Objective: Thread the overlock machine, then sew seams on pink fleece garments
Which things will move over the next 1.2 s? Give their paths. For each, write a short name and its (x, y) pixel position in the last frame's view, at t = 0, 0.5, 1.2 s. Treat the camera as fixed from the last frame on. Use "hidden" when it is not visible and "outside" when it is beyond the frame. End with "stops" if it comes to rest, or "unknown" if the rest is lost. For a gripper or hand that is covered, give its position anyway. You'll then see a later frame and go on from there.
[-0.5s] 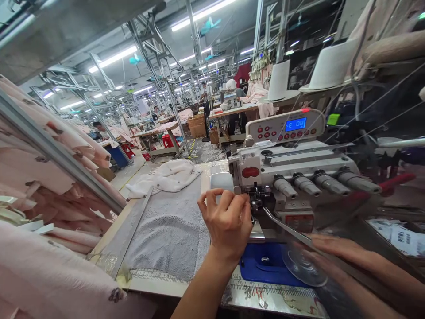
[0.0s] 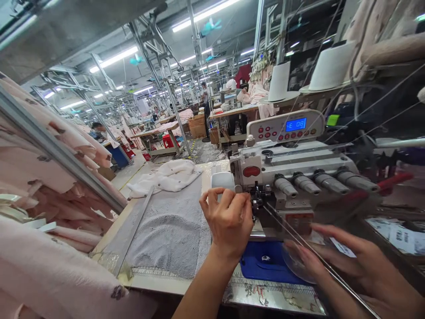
long metal tweezers: hidden (292, 252) (278, 239)

